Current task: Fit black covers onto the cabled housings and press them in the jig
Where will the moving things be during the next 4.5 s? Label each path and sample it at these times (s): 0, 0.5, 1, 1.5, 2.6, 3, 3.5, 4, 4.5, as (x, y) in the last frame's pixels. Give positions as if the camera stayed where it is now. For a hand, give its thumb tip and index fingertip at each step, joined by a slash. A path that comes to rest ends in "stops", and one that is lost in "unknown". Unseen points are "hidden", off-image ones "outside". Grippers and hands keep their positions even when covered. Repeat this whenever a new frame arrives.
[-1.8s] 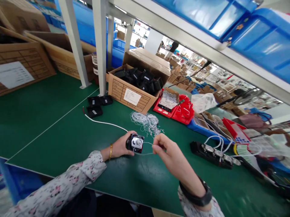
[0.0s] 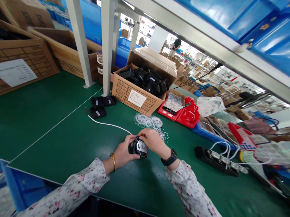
left hand: (139, 158)/(136, 138) (138, 160)/(134, 147) (138, 159)/(141, 140) (138, 160)/(140, 144) (137, 146)/(139, 135) (140, 140)/(141, 138) (136, 151)/(140, 133) (138, 153)/(139, 134) (140, 154)/(140, 135)
right hand: (140, 137)/(139, 139) (141, 137)/(140, 140) (145, 139)/(146, 142) (148, 142)/(144, 142) (149, 141)/(144, 145) (150, 146)/(148, 140) (149, 155)/(150, 139) (149, 149)/(150, 138) (151, 154)/(150, 139)

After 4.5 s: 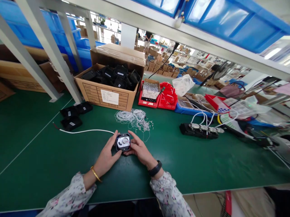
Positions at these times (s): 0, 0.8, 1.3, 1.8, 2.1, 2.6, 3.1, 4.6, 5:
black housing with white cable and metal fitting: (123, 142) hidden hidden (122, 144) (123, 142) (114, 144) (116, 152) (115, 148) (126, 155)
black plastic cover: (71, 123) (66, 123) (99, 119) (136, 142) (155, 153) (122, 142) (121, 144) (115, 155) (125, 162)
right hand: (130, 145)/(130, 132) (31, 139)/(33, 134) (79, 119)/(83, 123) unknown

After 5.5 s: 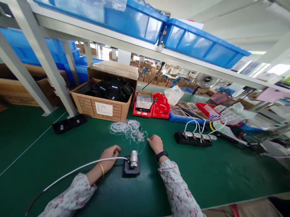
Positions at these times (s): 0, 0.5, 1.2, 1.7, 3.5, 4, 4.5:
left hand: (119, 155)/(123, 151) (129, 142)/(129, 144) (125, 154)/(125, 155) (126, 156)/(129, 158) unknown
right hand: (149, 139)/(151, 140) (153, 135)/(155, 136) (148, 141)/(148, 142) (142, 158)/(138, 159) unknown

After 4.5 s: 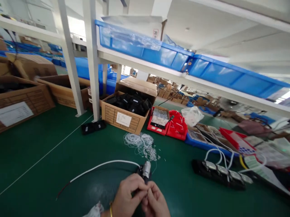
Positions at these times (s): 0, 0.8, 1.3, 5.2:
left hand: (148, 189)/(149, 195) (136, 180)/(134, 183) (124, 162)/(125, 157) unknown
right hand: (147, 187)/(144, 191) (152, 189)/(150, 190) (152, 200)/(155, 181) unknown

